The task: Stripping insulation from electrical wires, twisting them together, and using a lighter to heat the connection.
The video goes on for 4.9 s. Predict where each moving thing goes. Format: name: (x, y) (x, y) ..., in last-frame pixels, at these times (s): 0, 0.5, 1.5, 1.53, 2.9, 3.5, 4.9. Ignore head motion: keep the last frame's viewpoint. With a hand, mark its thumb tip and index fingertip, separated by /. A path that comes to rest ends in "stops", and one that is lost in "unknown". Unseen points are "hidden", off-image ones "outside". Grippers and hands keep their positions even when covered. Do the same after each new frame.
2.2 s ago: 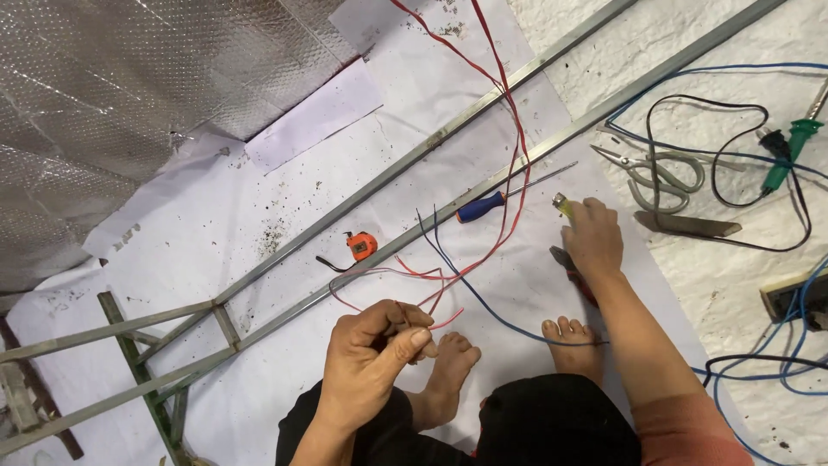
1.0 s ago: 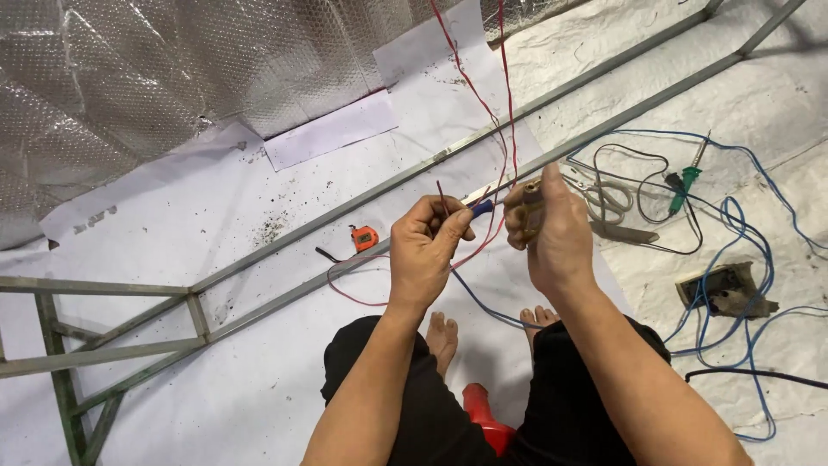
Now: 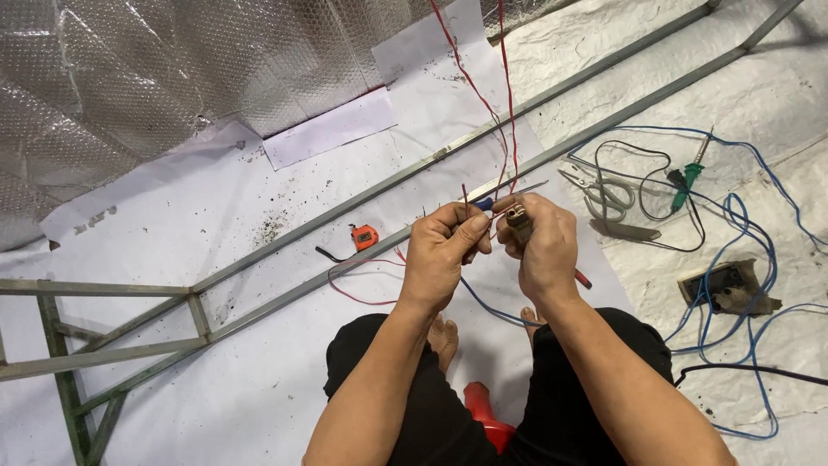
red electrical wires: (490, 220) (489, 218) (492, 220) (492, 220) (491, 215) (489, 217) (481, 241)

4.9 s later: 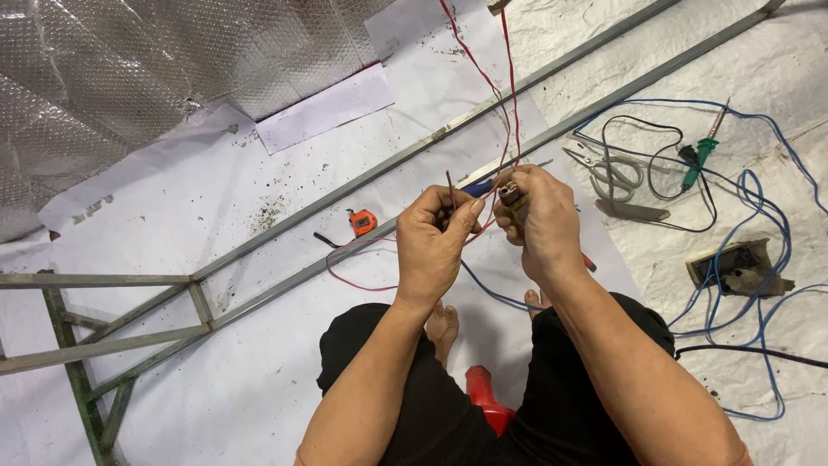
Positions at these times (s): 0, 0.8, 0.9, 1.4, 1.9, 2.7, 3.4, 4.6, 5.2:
yellow lighter: (514, 203) (598, 230) (598, 233) (599, 248) stops
red-handled pliers: (589, 261) (589, 261) (589, 261) (556, 237) (628, 186) (519, 240) (526, 252) (633, 191) (529, 232)
red electrical wires: (481, 228) (480, 204) (483, 197) (482, 202) (491, 209) (486, 215) (487, 221) (479, 234) (475, 229)
left hand: (482, 200)/(474, 203) (468, 214)/(473, 219) (474, 208)/(478, 212) (474, 209)/(480, 216) (488, 213)/(491, 219) (491, 227)/(499, 232) (498, 256)/(491, 242) (473, 227)/(462, 238) (465, 214)/(475, 212)
right hand: (515, 173)/(495, 184) (583, 241)/(592, 239) (559, 247)/(578, 246) (557, 261)/(561, 258) (630, 255)/(617, 239) (522, 280)/(518, 256) (529, 285)/(515, 279) (581, 243)/(576, 196) (540, 281)/(507, 231)

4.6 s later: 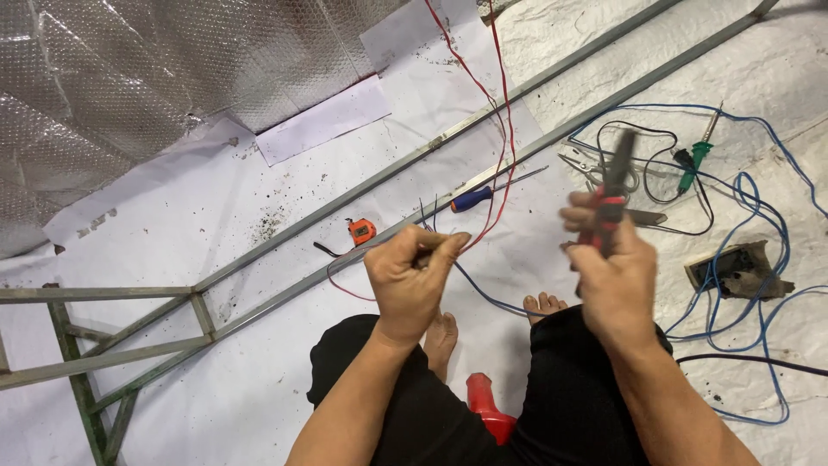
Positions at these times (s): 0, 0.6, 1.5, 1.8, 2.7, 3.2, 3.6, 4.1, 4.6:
red-handled pliers: (611, 201) (517, 240) (503, 259) (500, 259) (496, 264) (539, 228) (528, 235) (540, 239) (590, 227)
red electrical wires: (468, 243) (465, 238) (460, 245) (459, 249) (455, 261) (451, 254) (463, 246) (495, 266) (462, 242)
left hand: (462, 236)/(452, 248) (454, 224)/(464, 221) (462, 251)/(466, 258) (464, 253)/(466, 262) (478, 271)/(457, 275) (454, 237)/(439, 233) (460, 233)/(469, 223) (503, 273)/(521, 263) (451, 234)/(464, 214)
right hand: (569, 249)/(563, 204) (531, 288)/(497, 239) (517, 276)/(502, 271) (517, 278)/(499, 270) (507, 277)/(487, 279) (541, 268)/(515, 222) (518, 270)/(501, 228) (505, 264)/(509, 250) (575, 248)/(582, 254)

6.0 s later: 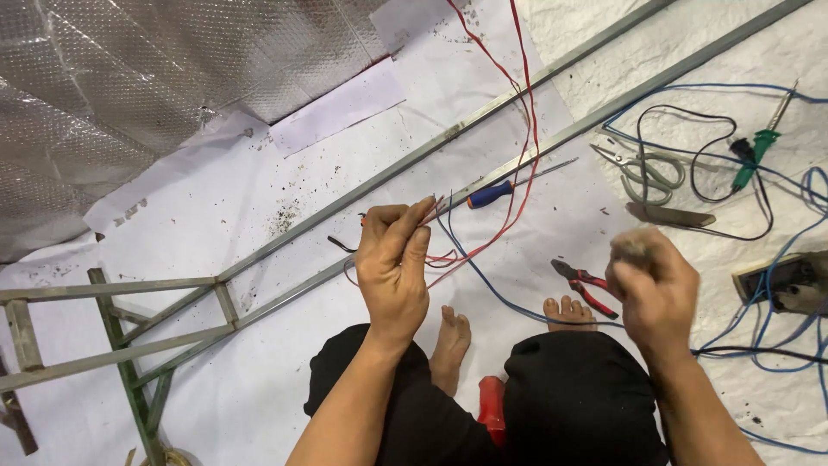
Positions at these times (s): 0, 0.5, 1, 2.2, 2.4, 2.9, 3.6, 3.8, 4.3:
yellow lighter: (633, 252) hidden hidden (495, 222) (499, 220) (489, 226) stops
red electrical wires: (440, 256) (415, 213) (412, 210) (447, 229) (449, 229) (448, 230) (454, 229) stops
left hand: (422, 227)/(425, 202) (411, 212)/(414, 188) (405, 215)/(411, 206) (440, 233)/(435, 231) (440, 233)/(433, 232) (444, 234)/(436, 231) stops

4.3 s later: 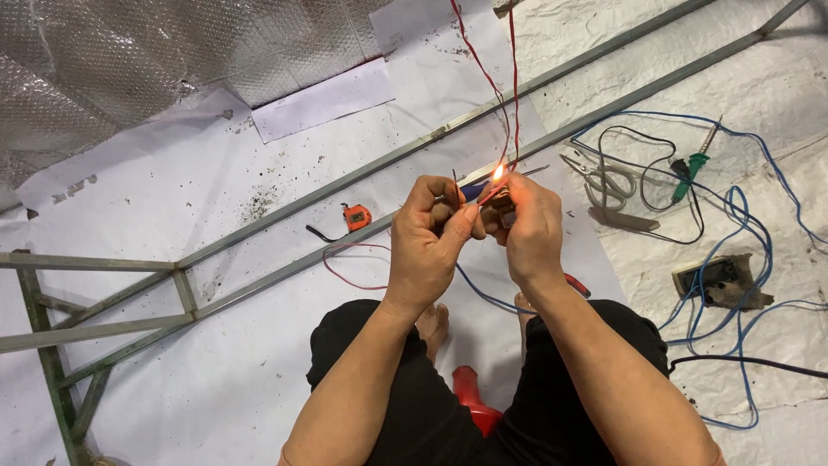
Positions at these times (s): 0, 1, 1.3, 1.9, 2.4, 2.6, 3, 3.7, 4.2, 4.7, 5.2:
yellow lighter: (503, 207) (504, 202) (500, 199) (498, 198) (497, 200) (494, 200) (496, 199) (626, 125) (600, 191) (572, 163) (572, 163)
red-handled pliers: (576, 283) (576, 283) (576, 283) (576, 283) (576, 283) (576, 283) (576, 283) (576, 283) (576, 283) (574, 147) (551, 197)
red electrical wires: (479, 201) (477, 198) (471, 202) (470, 203) (467, 197) (471, 199) (473, 197) (455, 206) (493, 218) (487, 208) (487, 203)
left hand: (472, 204)/(463, 199) (469, 201)/(470, 183) (461, 202)/(461, 172) (459, 201)/(462, 171) (459, 200)/(437, 166) (463, 202)/(441, 166) (467, 203)/(441, 163) (448, 201)/(444, 176) (488, 218)/(492, 219) (482, 207)/(484, 210) (484, 203)/(483, 206)
right hand: (507, 186)/(478, 208) (506, 184)/(482, 203) (503, 182)/(477, 200) (502, 184)/(475, 197) (501, 183)/(475, 198) (494, 185)/(470, 201) (496, 185)/(474, 205) (634, 101)/(608, 109) (588, 208)/(598, 191) (568, 241)/(572, 232) (547, 264)/(525, 242)

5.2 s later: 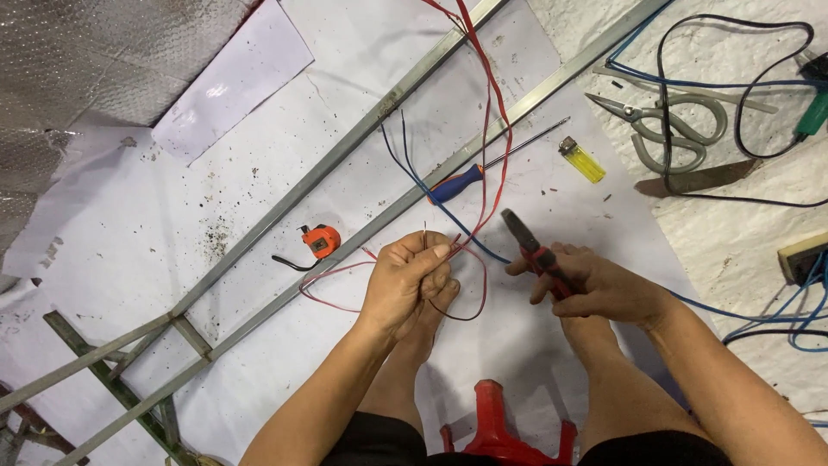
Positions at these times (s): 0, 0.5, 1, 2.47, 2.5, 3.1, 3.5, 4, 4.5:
red-handled pliers: (541, 258) (507, 254) (492, 278) (492, 249) (492, 248) (515, 242) (500, 265) (504, 290) (501, 297)
red electrical wires: (455, 246) (453, 251) (447, 260) (442, 253) (442, 253) (458, 247) (455, 256) (442, 266) (441, 265)
left hand: (450, 249)/(450, 249) (447, 253)/(450, 251) (455, 279)/(454, 284) (468, 255)/(447, 275) (467, 253)/(446, 273) (450, 250)/(461, 257) (457, 263)/(460, 276) (466, 299)/(460, 310) (487, 311)/(462, 312)
right hand: (553, 304)/(521, 275) (503, 297)/(490, 260) (501, 295)/(489, 282) (515, 269)/(502, 262) (517, 268)/(502, 258) (531, 285)/(508, 249) (517, 284)/(492, 268) (511, 285)/(511, 291) (505, 291)/(502, 297)

